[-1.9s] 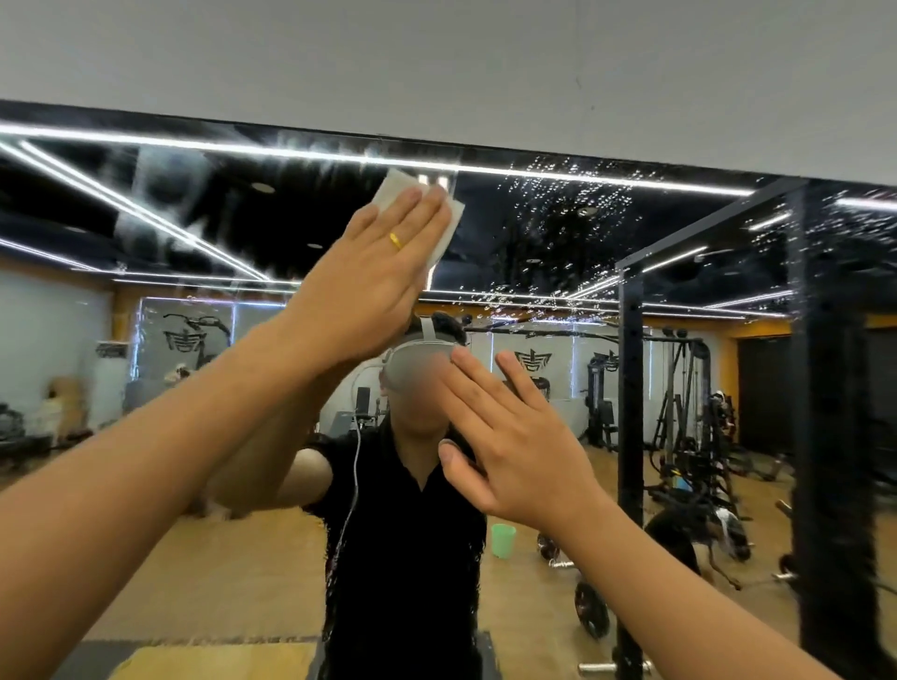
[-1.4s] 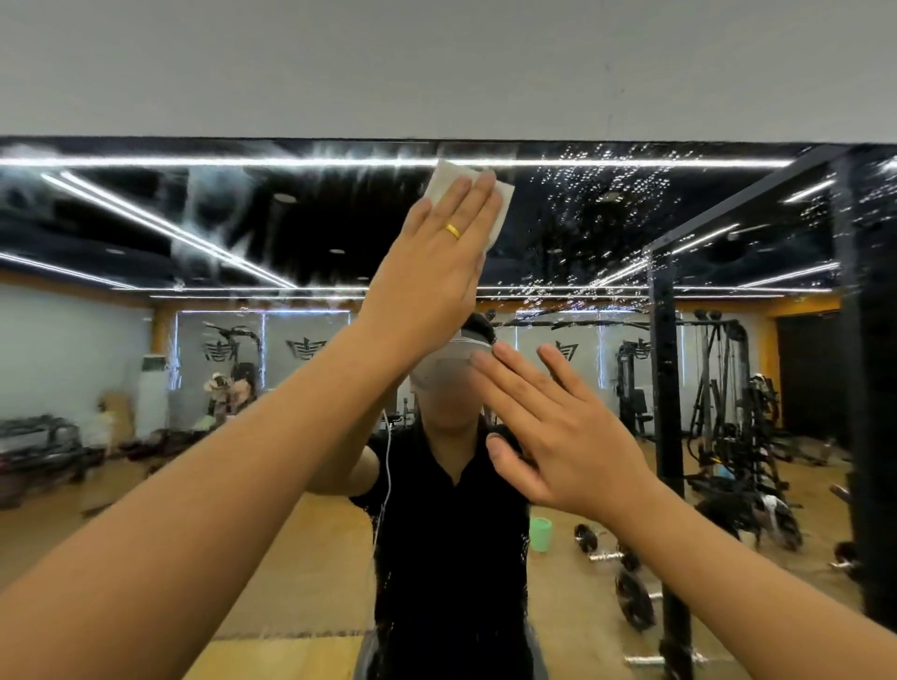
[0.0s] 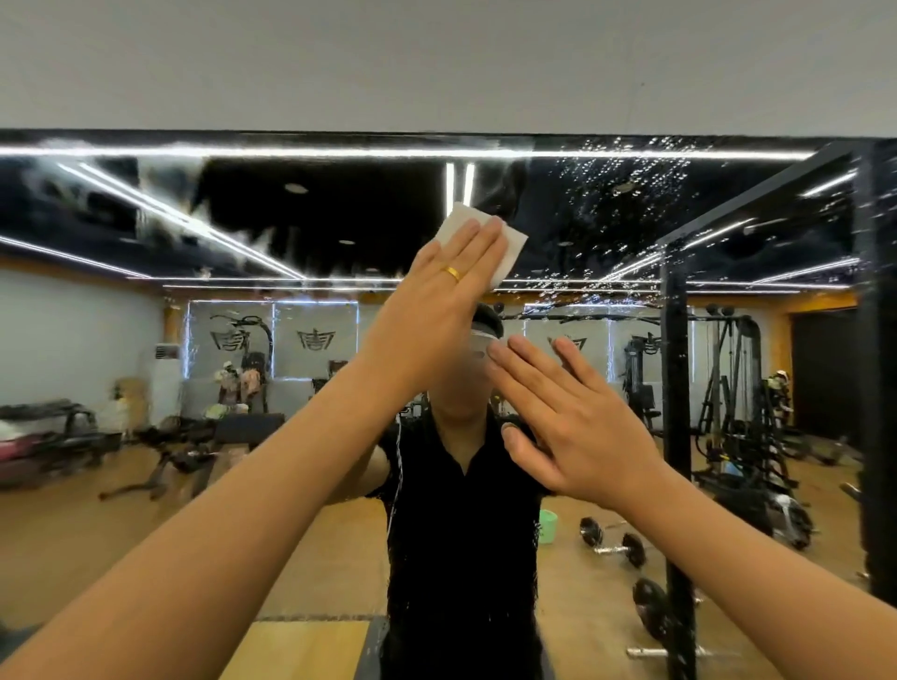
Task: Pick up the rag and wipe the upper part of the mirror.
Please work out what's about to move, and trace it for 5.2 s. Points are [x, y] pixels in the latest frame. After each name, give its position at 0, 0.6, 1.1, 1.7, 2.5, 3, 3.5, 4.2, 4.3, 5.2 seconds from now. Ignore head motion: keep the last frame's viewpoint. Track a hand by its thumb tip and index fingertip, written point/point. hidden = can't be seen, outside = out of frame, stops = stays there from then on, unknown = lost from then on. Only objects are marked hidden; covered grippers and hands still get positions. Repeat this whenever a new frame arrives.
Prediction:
white folded rag: [481, 244] [213, 203] [436, 232] [513, 155] [518, 201] [528, 255] [547, 184] [545, 190] [557, 167] [290, 195]
left hand: [466, 294]/[489, 228] [233, 240]/[218, 185] [436, 276]/[446, 212] [522, 201]/[532, 130] [534, 243]/[539, 176] [543, 299]/[547, 236] [558, 223]/[570, 153] [559, 235]/[571, 166] [568, 207]/[583, 136] [317, 228]/[287, 168]
right hand: [508, 417]/[499, 352] [506, 414]/[496, 350] [617, 433]/[607, 363] [634, 440]/[625, 372] stops

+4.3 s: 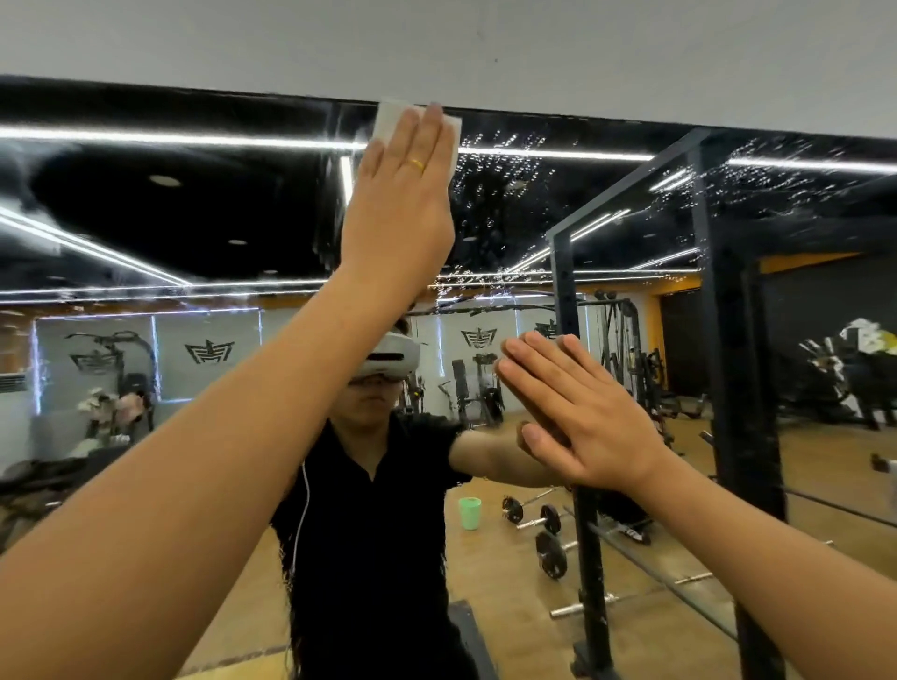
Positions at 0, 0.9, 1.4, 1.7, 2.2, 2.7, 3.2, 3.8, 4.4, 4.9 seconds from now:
white folded rag: [416, 142] [79, 164] [433, 234] [261, 196] [288, 196] [433, 180] [436, 177] [443, 220] [465, 171] [473, 189]
left hand: [432, 185]/[439, 109] [126, 206]/[72, 129] [431, 294]/[455, 211] [275, 245]/[271, 163] [301, 248]/[305, 169] [439, 229]/[462, 144] [440, 235]/[459, 155] [452, 276]/[467, 206] [477, 217]/[491, 149] [493, 229]/[490, 163]
right hand: [523, 415]/[507, 351] [520, 416]/[504, 351] [523, 415]/[507, 350] [525, 416]/[509, 353] [522, 418]/[506, 353] [520, 417]/[504, 353] [521, 416]/[505, 353] [524, 417]/[508, 354] [574, 379]/[574, 309] [569, 386]/[565, 319]

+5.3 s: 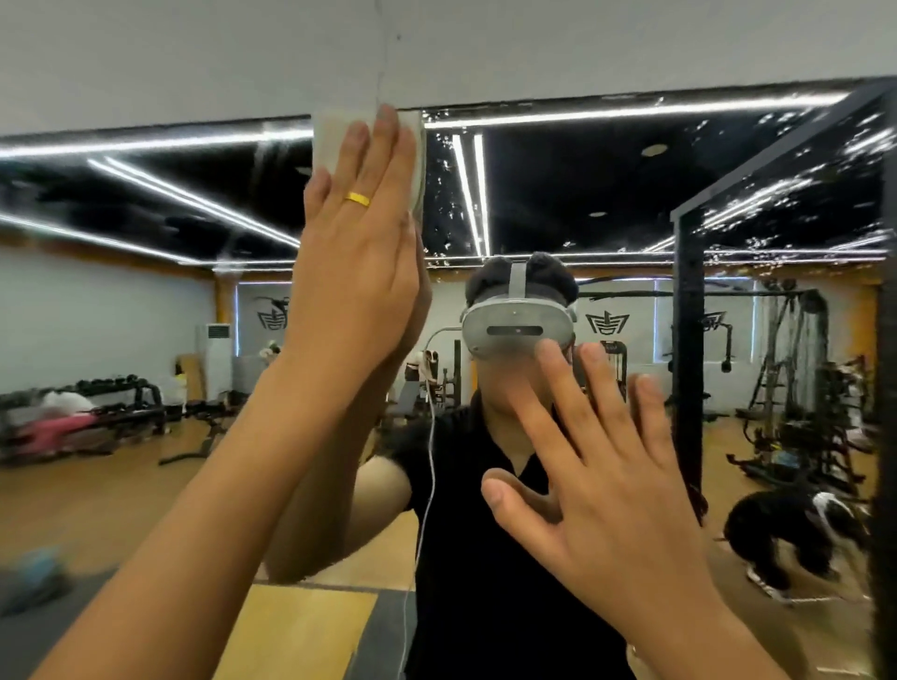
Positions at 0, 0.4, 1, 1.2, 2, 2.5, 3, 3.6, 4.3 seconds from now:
white folded rag: [367, 164] [381, 141] [419, 142] [426, 136] [437, 260] [469, 183] [514, 177] [232, 163] [374, 218]
left hand: [400, 209]/[394, 127] [411, 182]/[411, 97] [440, 192]/[451, 108] [445, 199]/[459, 112] [458, 324]/[475, 242] [487, 247]/[498, 162] [526, 241]/[545, 148] [263, 202]/[265, 127] [396, 267]/[403, 179]
right hand: [498, 473]/[525, 368] [501, 469]/[525, 363] [502, 472]/[526, 367] [497, 470]/[522, 368] [501, 468]/[527, 367] [500, 468]/[523, 367] [563, 469]/[596, 365] [566, 469]/[601, 370] [567, 474]/[597, 374]

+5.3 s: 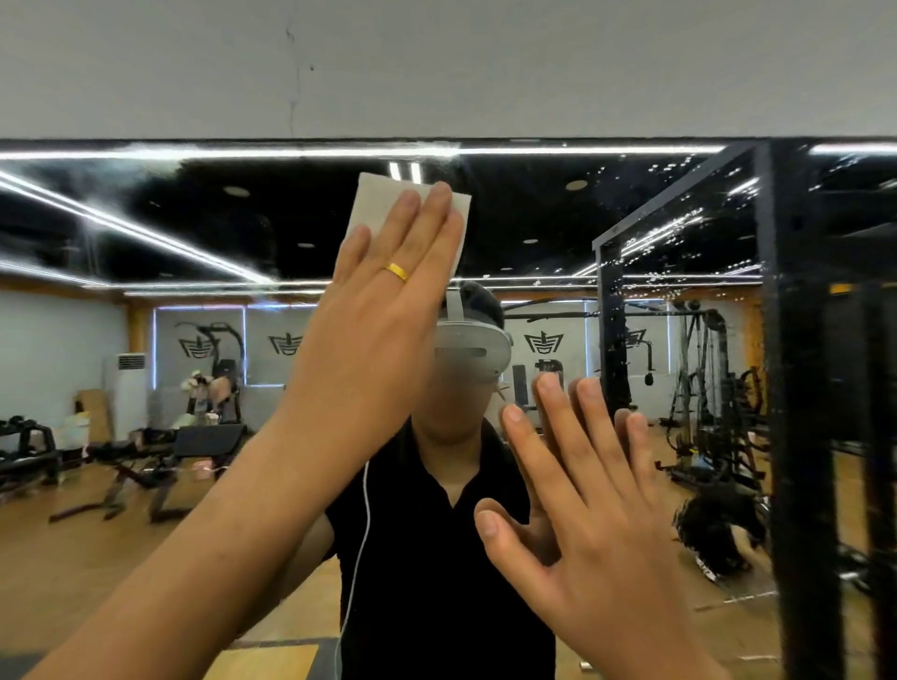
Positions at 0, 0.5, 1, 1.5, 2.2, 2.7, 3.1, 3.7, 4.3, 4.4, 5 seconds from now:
white folded rag: [409, 230] [427, 248] [429, 264] [469, 207] [484, 252] [515, 228] [561, 138] [576, 192] [580, 236] [567, 243] [566, 220]
left hand: [417, 292]/[437, 200] [445, 315]/[465, 223] [444, 339]/[467, 251] [479, 287]/[502, 195] [506, 327]/[523, 240] [527, 300]/[556, 216] [582, 205]/[617, 109] [578, 266]/[622, 183] [520, 300]/[544, 227] [476, 366]/[493, 283] [453, 564]/[439, 471]
right hand: [492, 501]/[518, 398] [491, 499]/[518, 399] [495, 499]/[519, 402] [497, 501]/[520, 405] [496, 501]/[521, 406] [496, 500]/[522, 406] [497, 499]/[521, 405] [508, 501]/[529, 409] [605, 330]/[583, 254] [594, 317]/[574, 260] [505, 256]/[573, 161]

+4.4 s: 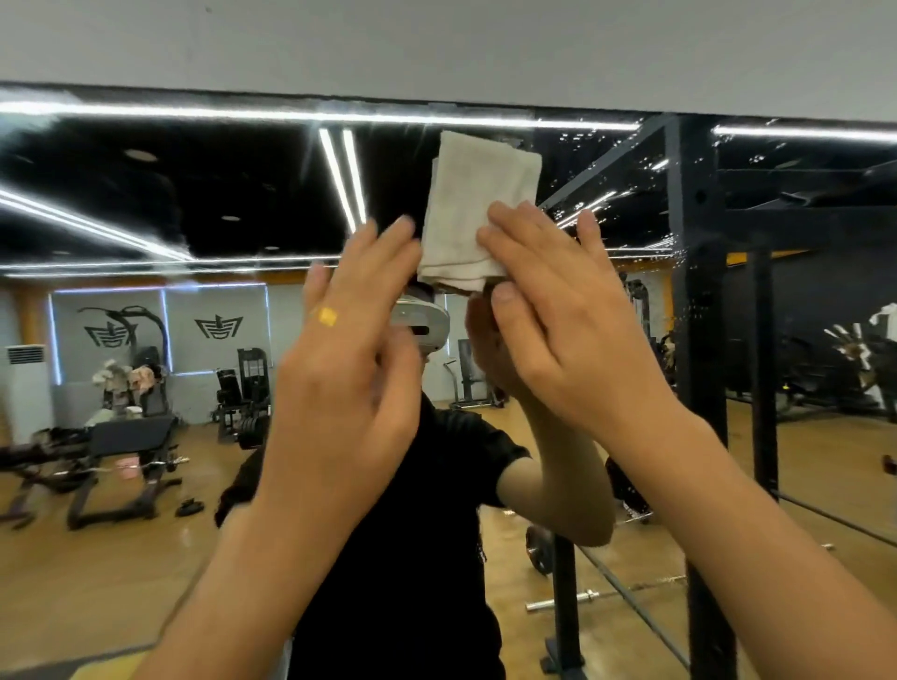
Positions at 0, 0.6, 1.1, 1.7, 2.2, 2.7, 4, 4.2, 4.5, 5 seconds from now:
white folded rag: [479, 209] [478, 186] [474, 193] [495, 157] [509, 154] [537, 156] [124, 176] [295, 98] [567, 138] [396, 130]
left hand: [396, 329]/[408, 247] [385, 520]/[368, 435] [386, 524]/[368, 444] [394, 538]/[369, 453] [390, 535]/[368, 450] [388, 532]/[364, 450] [392, 522]/[370, 441] [319, 539]/[253, 457] [299, 530]/[173, 490] [311, 530]/[190, 488]
right hand: [506, 279]/[488, 225] [422, 222]/[483, 127] [433, 235]/[479, 146] [471, 190]/[485, 110] [445, 183]/[503, 97] [499, 183]/[528, 110] [152, 226]/[114, 138] [298, 163]/[272, 58] [528, 158]/[561, 74] [354, 158]/[366, 75]

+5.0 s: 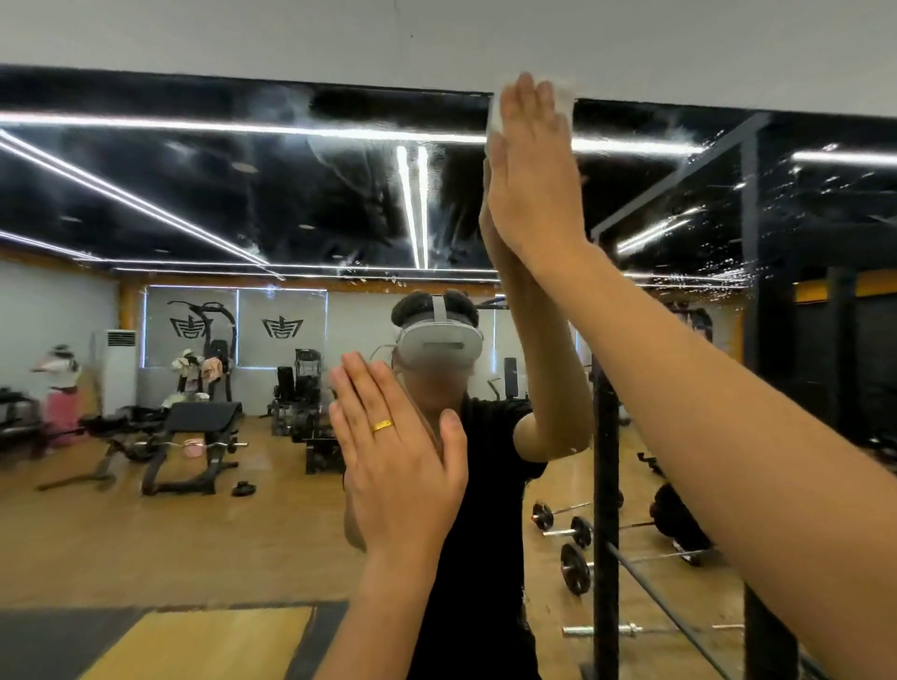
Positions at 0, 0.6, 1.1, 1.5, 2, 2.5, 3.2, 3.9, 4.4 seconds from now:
white folded rag: [533, 116] [406, 124] [560, 191] [293, 258] [614, 240] [648, 140] [650, 186] [682, 145] [696, 175]
left hand: [438, 410]/[364, 362] [424, 408]/[350, 361] [432, 410]/[360, 360] [434, 407]/[357, 362] [429, 411]/[353, 359] [543, 367]/[526, 296] [546, 371]/[530, 304] stops
right hand: [501, 135]/[514, 78] [405, 174]/[399, 105] [533, 211]/[548, 156] [306, 306]/[269, 255] [586, 274]/[603, 216] [618, 164]/[641, 110] [616, 218]/[636, 166] [648, 171]/[672, 116] [666, 197]/[689, 142]

